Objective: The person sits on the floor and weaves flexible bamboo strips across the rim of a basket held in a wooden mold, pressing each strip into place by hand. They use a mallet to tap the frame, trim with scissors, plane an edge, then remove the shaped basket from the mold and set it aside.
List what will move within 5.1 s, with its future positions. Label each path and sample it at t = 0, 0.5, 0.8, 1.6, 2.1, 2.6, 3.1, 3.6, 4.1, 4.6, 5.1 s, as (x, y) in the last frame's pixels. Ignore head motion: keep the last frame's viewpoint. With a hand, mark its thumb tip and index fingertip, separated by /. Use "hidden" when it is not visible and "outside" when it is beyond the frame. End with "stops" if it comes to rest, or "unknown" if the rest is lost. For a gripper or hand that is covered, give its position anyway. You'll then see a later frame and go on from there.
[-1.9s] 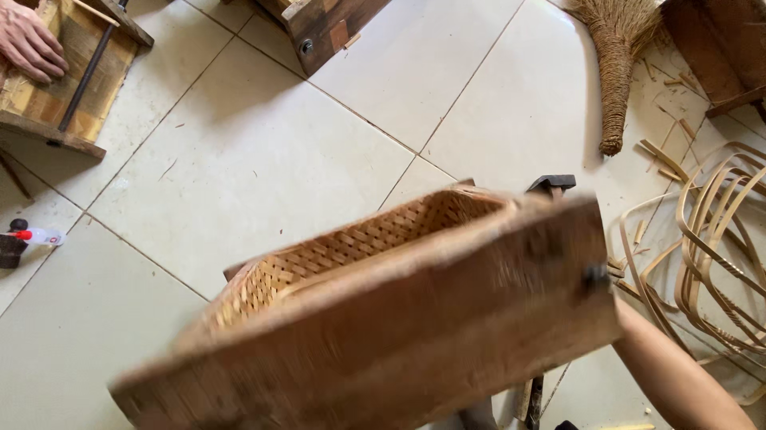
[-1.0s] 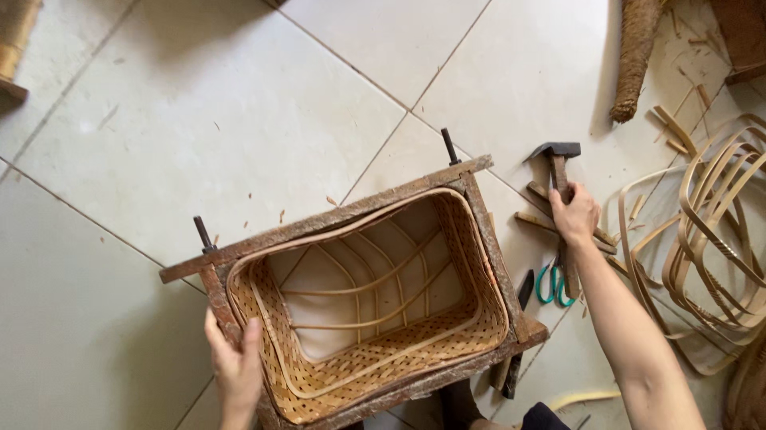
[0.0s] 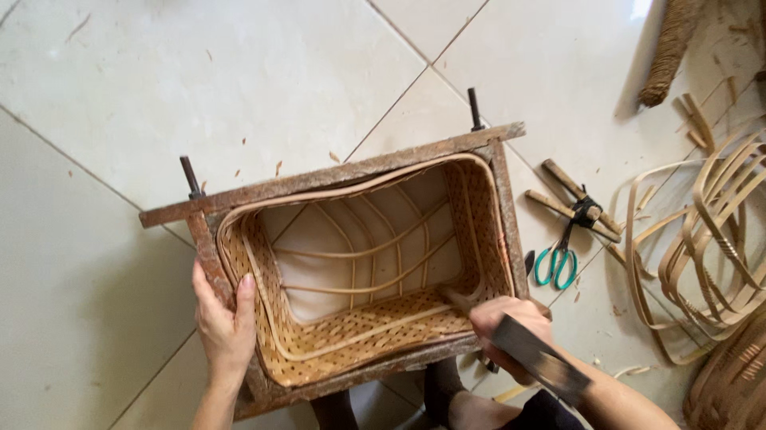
wooden mold with woven basket: (365, 265) (367, 262) (375, 256) (384, 252) (385, 249) (384, 251) (386, 249) (390, 246) (390, 249) (378, 257) (380, 255)
wooden-handled claw hammer: (515, 334) (410, 353) (367, 369) (287, 346) outside (176, 399) (166, 363) (208, 340) (313, 307) (435, 269) (467, 299)
left hand: (247, 280)/(200, 257) (250, 274)/(205, 251) (251, 268)/(212, 249) (251, 253)/(216, 231) (251, 248)/(219, 229) (254, 252)/(218, 231) (255, 249)/(220, 229) (256, 243)/(222, 225) (254, 247)/(222, 228) (250, 254)/(216, 233) (248, 256)/(216, 234)
right hand: (482, 334)/(496, 345) (395, 342)/(405, 336) (366, 358)/(371, 346) (302, 283)/(308, 290) (313, 249)/(319, 261) (310, 224)/(326, 254) (301, 215)/(312, 214) (331, 203)/(339, 210) (387, 184)/(392, 189) (450, 180)/(455, 181) (460, 248)/(466, 245)

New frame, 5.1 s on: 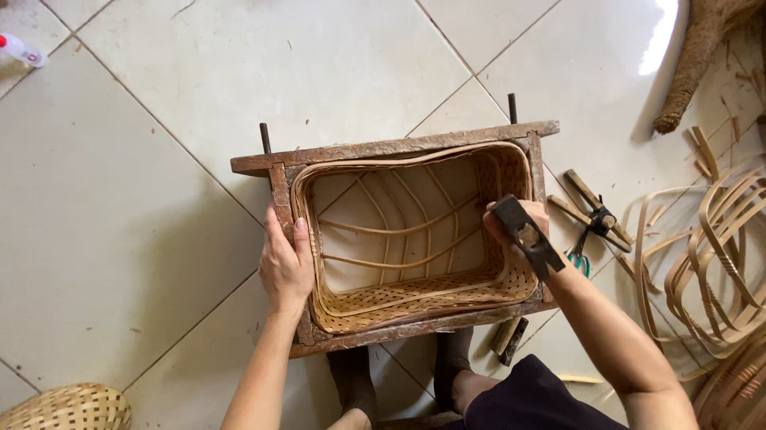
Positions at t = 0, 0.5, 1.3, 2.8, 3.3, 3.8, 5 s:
wooden mold with woven basket: (413, 236) (413, 238) (407, 244) (391, 234) (391, 233) (396, 245) (392, 236)
wooden-handled claw hammer: (517, 233) (516, 296) (580, 242) (573, 262) (573, 262) (573, 262) (571, 256)
left hand: (299, 221)/(270, 202) (298, 224)/(267, 205) (274, 271)/(266, 240) (249, 258)/(248, 235) (288, 189)/(327, 150) (346, 181)/(378, 144) (467, 195)/(459, 123)
right hand: (489, 232)/(495, 230) (487, 288)/(492, 282) (557, 234)/(572, 225) (494, 216)/(495, 198) (498, 228)/(496, 204) (500, 231)/(503, 215) (560, 255)/(578, 246)

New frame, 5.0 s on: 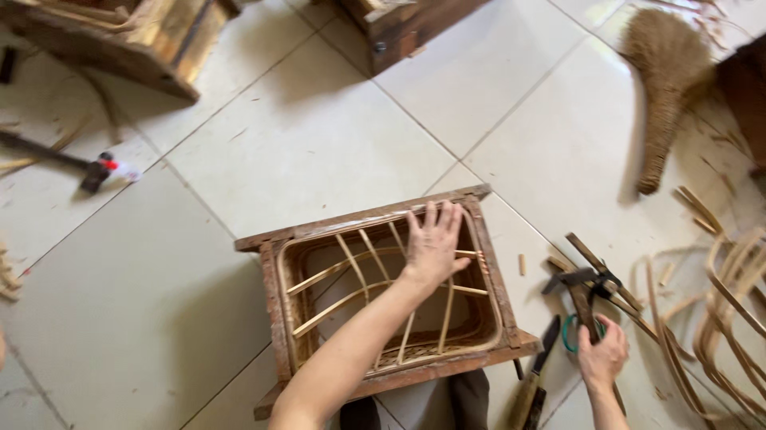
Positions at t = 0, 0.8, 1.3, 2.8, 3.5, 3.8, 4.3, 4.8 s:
wooden mold with woven basket: (385, 296) (329, 263) (119, 248) (93, 248) stops
wooden-handled claw hammer: (586, 320) (580, 308) (583, 303) (463, 74) (608, 196) (550, 260) (501, 340) (574, 342)
wooden mold with woven basket: (407, 24) (407, 24) (407, 24) outside (441, 149) (431, 147) (366, 220) (368, 223)
left hand: (468, 262)/(452, 200) (462, 322)/(458, 298) (256, 287)/(240, 279) (350, 309)/(352, 303) (390, 245)/(396, 232) (331, 188)/(337, 181) (400, 289)/(398, 253) (395, 272)/(404, 241)
right hand: (581, 321)/(599, 311) (575, 298)/(591, 295) (577, 291)/(580, 288) (458, 122)/(468, 122) (593, 244)/(606, 242) (551, 322)/(558, 313) (512, 383)/(522, 372) (577, 415)/(588, 402)

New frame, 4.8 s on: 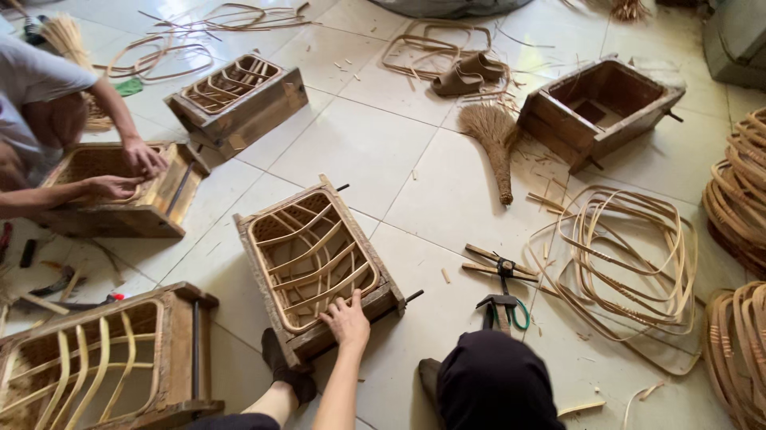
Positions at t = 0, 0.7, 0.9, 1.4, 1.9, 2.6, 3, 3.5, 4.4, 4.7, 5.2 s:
wooden mold with woven basket: (317, 269) (363, 310) (375, 315) (385, 326) (387, 326) (385, 330) (387, 331) stops
bunch of bamboo bracing strips: (311, 257) (311, 257) (311, 257) (389, 340) (398, 354) (406, 340) (400, 307) (405, 315) (402, 307) (390, 290) (410, 274)
left hand: (354, 312)/(355, 286) (409, 362)/(405, 339) (416, 380)/(413, 355) (331, 353)/(330, 352) (331, 350)/(325, 354) (337, 364)/(329, 359) (348, 342)/(312, 340) (338, 352)/(316, 343) (345, 359)/(315, 347) (343, 356)/(316, 346) (341, 352)/(315, 344)
right hand: (523, 371)/(530, 361) outside outside (337, 394)/(347, 383) (346, 409)/(361, 391) (335, 375)/(350, 367) (329, 343)/(347, 342) (336, 363)/(359, 344) (379, 346)/(383, 336) (323, 315)/(341, 313) (375, 266)/(383, 267)

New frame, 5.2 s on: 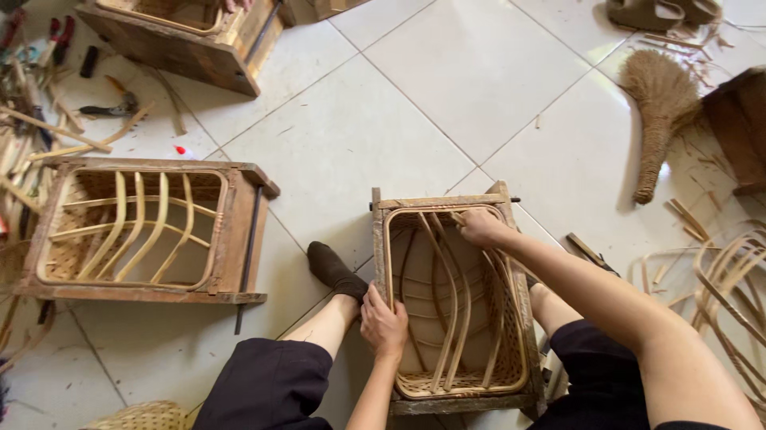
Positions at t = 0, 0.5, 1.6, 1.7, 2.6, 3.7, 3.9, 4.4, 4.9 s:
wooden mold with woven basket: (455, 301) (455, 298) (457, 307) (457, 306) (448, 305) (456, 300) (457, 298) (453, 278) (455, 255)
bunch of bamboo bracing strips: (485, 239) (482, 265) (490, 275) (498, 280) (499, 293) (406, 293) (358, 268) (361, 197) (210, 106)
left hand: (394, 301)/(370, 282) (395, 299)/(371, 280) (398, 304)/(372, 285) (398, 306)/(373, 287) (394, 303)/(368, 286) (419, 281)/(413, 260) (371, 253)/(364, 243) (380, 243)/(350, 231) (416, 280)/(380, 256)
right hand: (459, 223)/(466, 226) (444, 245)/(445, 233) (448, 243)/(453, 242) (449, 260)/(448, 246) (440, 249)/(439, 235) (387, 256)/(388, 222) (387, 293)/(371, 237) (415, 219)/(406, 202) (248, 120)/(251, 69)

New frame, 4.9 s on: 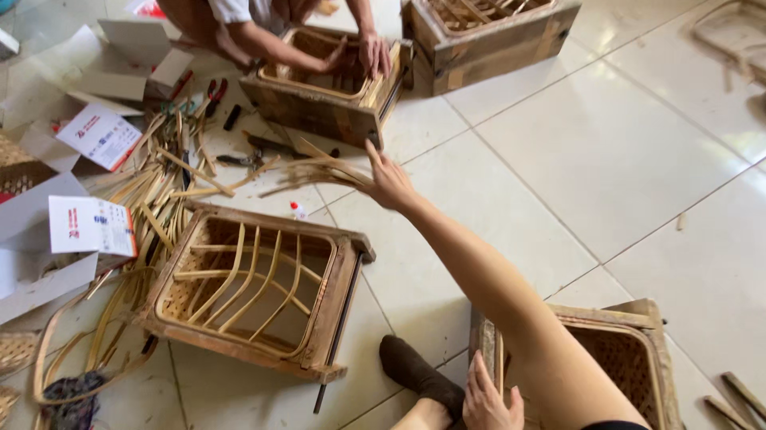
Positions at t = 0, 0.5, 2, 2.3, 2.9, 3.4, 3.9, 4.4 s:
wooden mold with woven basket: (574, 376) (578, 425) outside outside outside outside outside outside
bunch of bamboo bracing strips: (329, 173) (276, 187) stops
pair of long bamboo strips: outside outside (529, 416) (523, 413) outside outside stops
left hand: (514, 391)/(473, 351) (513, 389)/(474, 353) (491, 374)/(467, 352) stops
right hand: (360, 188)/(373, 142) (577, 337)/(576, 329) (515, 406)/(515, 408) (515, 428)/(516, 424) (719, 400)/(748, 385) outside outside outside

